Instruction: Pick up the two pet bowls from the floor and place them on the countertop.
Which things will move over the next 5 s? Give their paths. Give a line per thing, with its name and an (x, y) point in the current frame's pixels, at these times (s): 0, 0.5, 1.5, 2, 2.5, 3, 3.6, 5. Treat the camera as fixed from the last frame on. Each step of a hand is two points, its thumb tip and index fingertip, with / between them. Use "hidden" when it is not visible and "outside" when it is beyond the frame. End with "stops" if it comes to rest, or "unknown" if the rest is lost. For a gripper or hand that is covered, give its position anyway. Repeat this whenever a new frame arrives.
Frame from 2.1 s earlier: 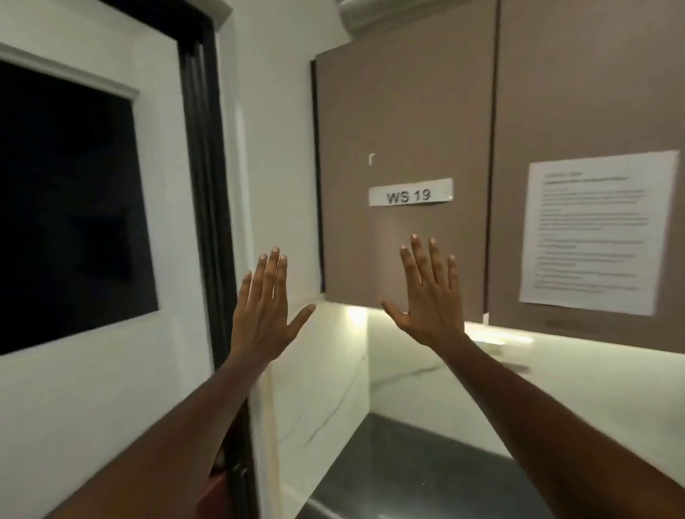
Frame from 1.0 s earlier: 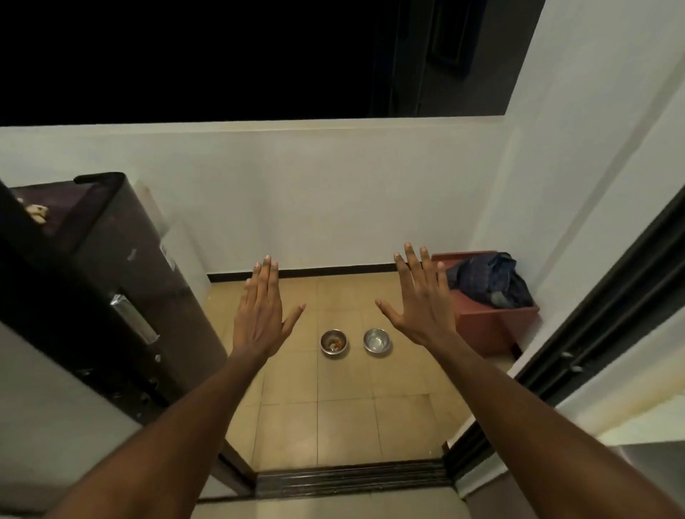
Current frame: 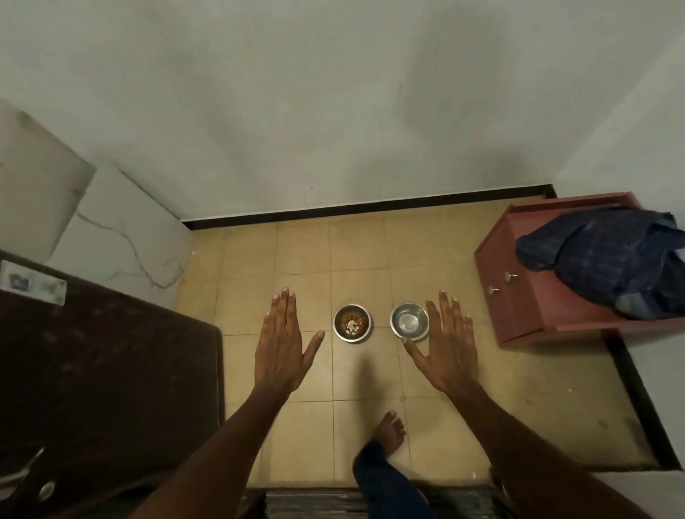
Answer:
steel bowl with kibble: (352, 323) (352, 323) (349, 307) (344, 206) (284, 39) hidden hidden hidden
steel water bowl: (410, 321) (410, 321) (414, 308) (441, 223) (592, 29) hidden hidden hidden
left hand: (322, 326)/(290, 293) (337, 320)/(326, 311) (337, 315)/(339, 319) (317, 210)/(327, 220) (225, 69)/(250, 88) unknown
right hand: (403, 336)/(430, 300) (404, 320)/(420, 308) (419, 326)/(414, 328) (461, 240)/(446, 241) (677, 93)/(636, 107) unknown

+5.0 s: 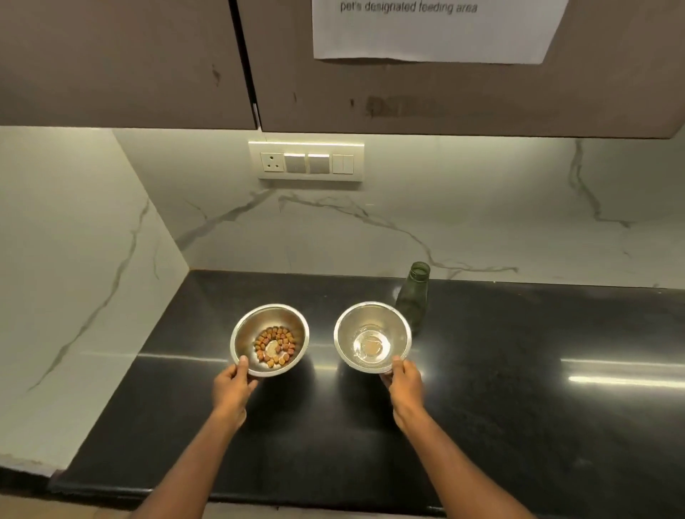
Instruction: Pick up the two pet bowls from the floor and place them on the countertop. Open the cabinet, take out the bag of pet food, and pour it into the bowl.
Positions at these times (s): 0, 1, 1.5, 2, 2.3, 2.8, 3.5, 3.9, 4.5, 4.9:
brown cabinet door with instruction sheet: (460, 64) (460, 64) outside outside hidden hidden outside stops
yellow pet food bag: hidden hidden hidden hidden outside outside outside outside hidden (307, 500)
left hand: (248, 360)/(255, 363) (216, 268)/(253, 265) (185, 112)/(286, 112) unknown
right hand: (395, 362)/(386, 364) (376, 295)/(388, 283) (339, 55)/outside unknown

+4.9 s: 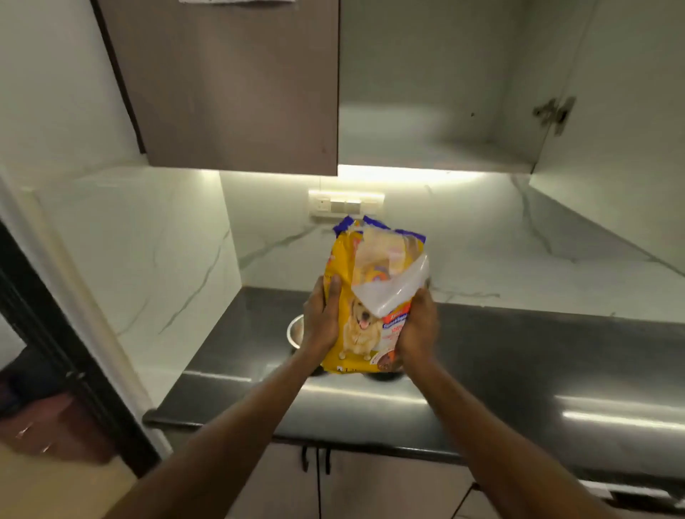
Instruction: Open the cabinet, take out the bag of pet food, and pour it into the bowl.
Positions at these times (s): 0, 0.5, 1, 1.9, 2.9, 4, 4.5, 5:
yellow pet food bag: (374, 300) (339, 347) (338, 342) (341, 373) (346, 330) (346, 345) stops
left hand: (335, 275)/(345, 276) (310, 330)/(310, 338) (345, 299)/(346, 284) (308, 364)/(318, 360) (321, 327)/(345, 332) (312, 336)/(338, 342) (320, 332)/(333, 336) (321, 323)/(319, 315)
right hand: (421, 284)/(400, 291) (365, 349)/(366, 340) (348, 316)/(347, 311) (363, 345)/(358, 345) (336, 290)/(351, 303) (352, 305)/(358, 315) (377, 320)/(375, 327) (373, 325)/(374, 312)

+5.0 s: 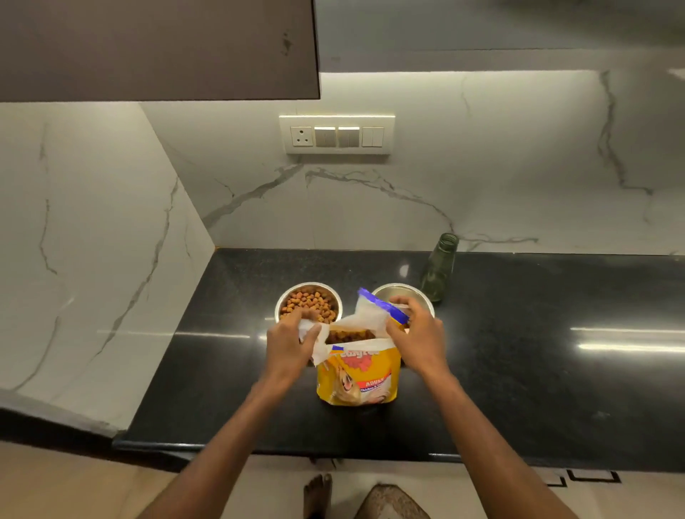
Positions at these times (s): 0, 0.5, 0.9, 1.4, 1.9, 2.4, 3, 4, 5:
yellow pet food bag: (359, 355) (362, 363) (358, 355) (347, 261) (345, 231) (349, 234) (356, 241) stops
left hand: (316, 325)/(313, 311) (316, 351)/(294, 301) (357, 362)/(338, 312) (334, 205)/(326, 225) (341, 197)/(328, 211) (337, 195)/(324, 187) (345, 264)/(320, 217) unknown
right hand: (389, 322)/(389, 302) (403, 361)/(394, 311) (366, 354)/(375, 323) (352, 208)/(371, 218) (351, 200)/(368, 205) (367, 202)/(385, 187) (388, 272)/(406, 244) unknown

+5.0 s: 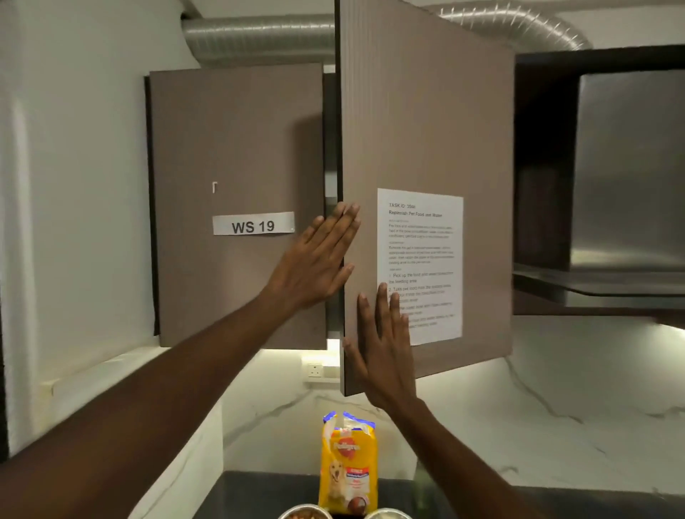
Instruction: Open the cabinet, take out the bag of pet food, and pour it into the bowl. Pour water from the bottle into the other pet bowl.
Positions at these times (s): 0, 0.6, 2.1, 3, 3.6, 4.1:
brown cabinet door with instruction sheet: (428, 203) (430, 236) (380, 329) stops
green bottle: (424, 472) (424, 472) (412, 481) (438, 515) (436, 511) (438, 493)
left hand: (353, 261)/(353, 214) (335, 266)/(328, 237) outside outside outside outside
right hand: (346, 334)/(367, 293) (336, 320)/(347, 292) (405, 487)/(405, 469) outside/(416, 504) outside/(415, 503) outside/(412, 497)

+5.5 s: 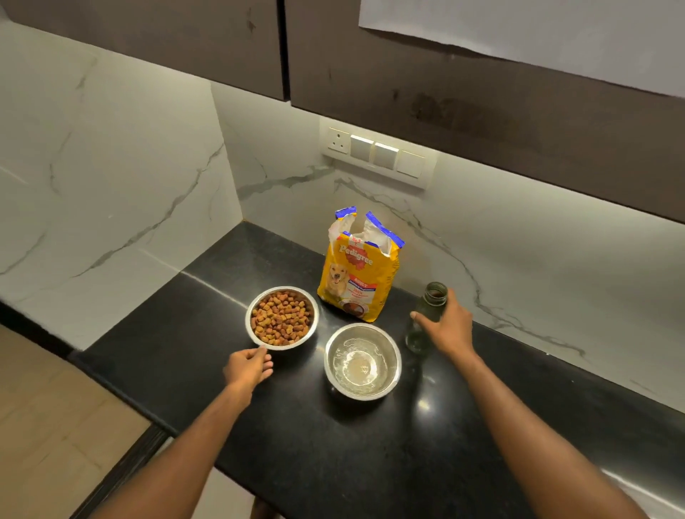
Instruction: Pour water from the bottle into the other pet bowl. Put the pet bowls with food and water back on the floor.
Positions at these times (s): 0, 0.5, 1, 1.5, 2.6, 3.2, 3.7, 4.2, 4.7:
steel bowl with kibble: (281, 318) (280, 318) (281, 318) (229, 346) outside outside outside outside outside
steel water bowl: (363, 362) (363, 362) (357, 358) (340, 366) outside outside outside outside (13, 396)
left hand: (263, 349)/(262, 353) (266, 339)/(266, 341) (254, 325)/(260, 335) (195, 359)/(207, 364) outside outside outside outside outside
right hand: (412, 316)/(435, 300) (412, 319)/(446, 301) (384, 388)/(374, 400) (366, 389)/(361, 387) outside outside outside outside (31, 390)/(36, 393)

